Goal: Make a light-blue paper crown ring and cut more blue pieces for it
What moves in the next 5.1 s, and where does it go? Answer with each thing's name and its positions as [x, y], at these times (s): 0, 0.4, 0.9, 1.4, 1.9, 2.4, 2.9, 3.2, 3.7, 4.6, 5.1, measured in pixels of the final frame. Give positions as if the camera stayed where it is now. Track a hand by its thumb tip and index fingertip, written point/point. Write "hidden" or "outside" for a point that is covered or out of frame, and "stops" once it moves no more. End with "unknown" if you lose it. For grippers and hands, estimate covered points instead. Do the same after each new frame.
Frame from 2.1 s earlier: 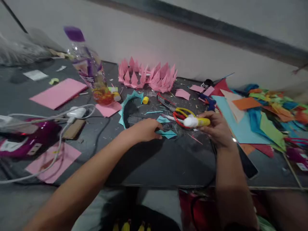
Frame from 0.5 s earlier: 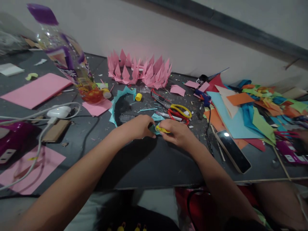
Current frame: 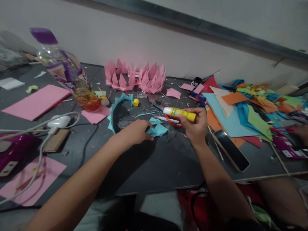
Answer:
yellow glue stick: [180, 114] [184, 106] [183, 106] [184, 106] [183, 104] [209, 101] [196, 107] stops
light-blue spiked paper crown band: [111, 121] [112, 118] [114, 120] [114, 121] [114, 122] [111, 120] [110, 119] [124, 136] [124, 136] [113, 118] [112, 117]
left hand: [152, 139]/[151, 130] [151, 136]/[152, 131] [158, 136]/[158, 134] [155, 135]/[156, 137] [161, 138]/[157, 136] [156, 134]/[154, 136] [152, 139]/[155, 128] [143, 111]/[140, 117] [147, 121]/[151, 120] [147, 137]/[150, 136] [146, 137]/[147, 135]
right hand: [179, 116]/[189, 114] [187, 107]/[193, 111] [186, 108]/[192, 111] [186, 108]/[192, 110] [187, 107]/[192, 110] [214, 101]/[208, 102] [189, 112]/[194, 106] [190, 110]/[200, 103] [210, 109]/[218, 99] [157, 137]/[155, 137] [162, 142]/[158, 130]

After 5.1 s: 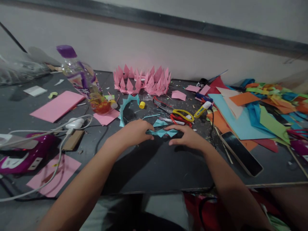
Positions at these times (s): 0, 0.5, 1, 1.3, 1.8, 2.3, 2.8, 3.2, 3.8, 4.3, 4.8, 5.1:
yellow glue stick: [202, 110] [202, 110] [202, 110] [202, 110] [202, 110] [202, 110] [204, 109] [203, 107] [198, 111] [175, 137] [173, 134] [173, 133]
light-blue spiked paper crown band: [121, 119] [119, 122] [110, 130] [109, 130] [109, 130] [110, 132] stops
light-blue folded paper triangle: [160, 123] [160, 123] [160, 123] [160, 123] [159, 129] [170, 123] [169, 133] [172, 156] [170, 148] [170, 151] stops
left hand: [152, 138]/[153, 136] [156, 155]/[153, 151] [158, 145]/[154, 140] [158, 152]/[154, 140] [148, 137]/[152, 138] [161, 124]/[156, 126] [169, 130]/[165, 136] [171, 157]/[170, 149] [183, 175]/[175, 158] [189, 197]/[179, 158] [183, 184]/[182, 161] [183, 181]/[181, 161]
right hand: [168, 143]/[163, 131] [168, 143]/[165, 145] [155, 147]/[154, 142] [163, 126]/[160, 119] [161, 133]/[160, 134] [166, 129]/[171, 117] [201, 108]/[207, 109] [197, 109]/[199, 110] [194, 116]/[190, 108] [171, 143]/[173, 141] [169, 142]/[173, 141] [169, 141]/[172, 139]

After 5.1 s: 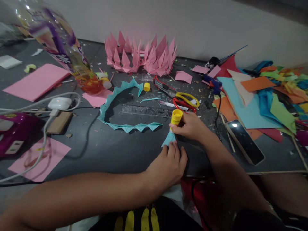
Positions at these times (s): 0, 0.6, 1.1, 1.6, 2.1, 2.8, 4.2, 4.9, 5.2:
yellow glue stick: [176, 119] [174, 121] [200, 104] [199, 104] [199, 106] [180, 118] [221, 97] [232, 86] [232, 85]
light-blue folded paper triangle: [169, 139] [169, 139] [172, 136] [169, 143] [172, 146] [171, 129] [173, 130] [180, 115] [180, 112]
left hand: [181, 168]/[182, 148] [184, 180]/[181, 149] [169, 142]/[165, 138] [161, 143]/[162, 141] [162, 147]/[166, 145] [168, 131]/[167, 131] [166, 129]/[164, 134] [179, 121]/[180, 128] [182, 118]/[179, 128]
right hand: [170, 127]/[174, 126] [170, 128]/[172, 126] [193, 106]/[192, 107] [192, 107]/[193, 108] [191, 108]/[192, 107] [174, 122]/[179, 122] [221, 96]/[214, 95] [234, 88]/[231, 89] [232, 84]/[227, 87]

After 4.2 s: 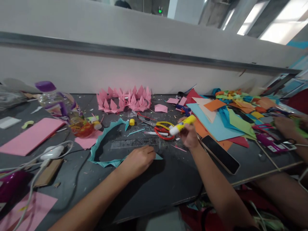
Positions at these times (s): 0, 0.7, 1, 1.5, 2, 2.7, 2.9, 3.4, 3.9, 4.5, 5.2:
yellow glue stick: [183, 125] [192, 113] [192, 113] [177, 115] [178, 118] stops
light-blue folded paper triangle: [158, 157] [158, 144] [156, 142] [155, 141] [155, 138] [162, 132] [159, 143] [153, 155] [151, 155] [150, 156] [149, 157]
left hand: [151, 157]/[150, 163] [157, 150]/[160, 155] [157, 147]/[159, 155] [158, 146]/[157, 154] [155, 143]/[155, 153] [150, 144]/[151, 143] [145, 157]/[144, 156] [144, 163]/[145, 159] [145, 162]/[145, 160] stops
right hand: [182, 125]/[180, 124] [194, 114]/[193, 115] [191, 113]/[190, 114] [176, 122]/[179, 118] [179, 123]/[182, 118] [161, 137]/[161, 136] [163, 144]/[160, 143] [159, 154]/[154, 156] [155, 156]/[150, 155] [154, 157]/[148, 157] [152, 157]/[150, 159]

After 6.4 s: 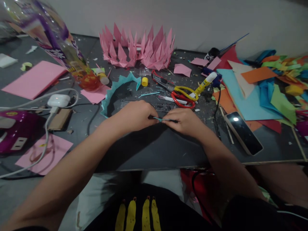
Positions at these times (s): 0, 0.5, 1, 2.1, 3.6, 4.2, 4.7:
light-blue spiked paper crown band: [104, 108] [102, 108] [98, 104] [148, 154] [179, 160] [167, 134] [164, 131]
light-blue folded paper triangle: [160, 119] [164, 121] [169, 117] hidden hidden hidden hidden
left hand: [155, 121]/[154, 123] [154, 119]/[152, 124] [159, 111]/[156, 113] [130, 102]/[139, 95] [159, 121]/[156, 117] [142, 105]/[143, 107] [139, 99]/[142, 93]
right hand: [163, 121]/[160, 124] [165, 120]/[159, 122] [164, 121]/[161, 122] [178, 97]/[172, 108] [174, 115]/[164, 116] [180, 112]/[180, 104] [185, 102]/[183, 100]

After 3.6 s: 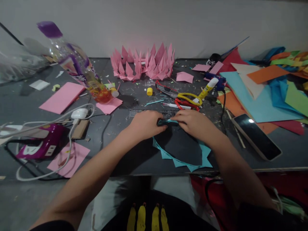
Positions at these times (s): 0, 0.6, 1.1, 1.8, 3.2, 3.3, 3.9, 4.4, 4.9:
light-blue spiked paper crown band: [185, 165] [173, 139] [169, 136] [168, 126] [167, 132] [167, 132] [167, 131] [167, 130] [168, 163]
left hand: [165, 126]/[161, 123] [148, 113]/[149, 115] [145, 108]/[147, 102] [142, 101]/[144, 92] [145, 102]/[147, 93] [145, 102]/[148, 93] [144, 102]/[146, 94] [146, 106]/[147, 100] [150, 122]/[155, 123]
right hand: [178, 121]/[169, 122] [184, 118]/[184, 110] [188, 108]/[187, 106] [195, 98]/[195, 93] [195, 97]/[191, 95] [192, 100]/[188, 95] [194, 93]/[185, 98] [208, 85]/[197, 92] [180, 108]/[177, 109]

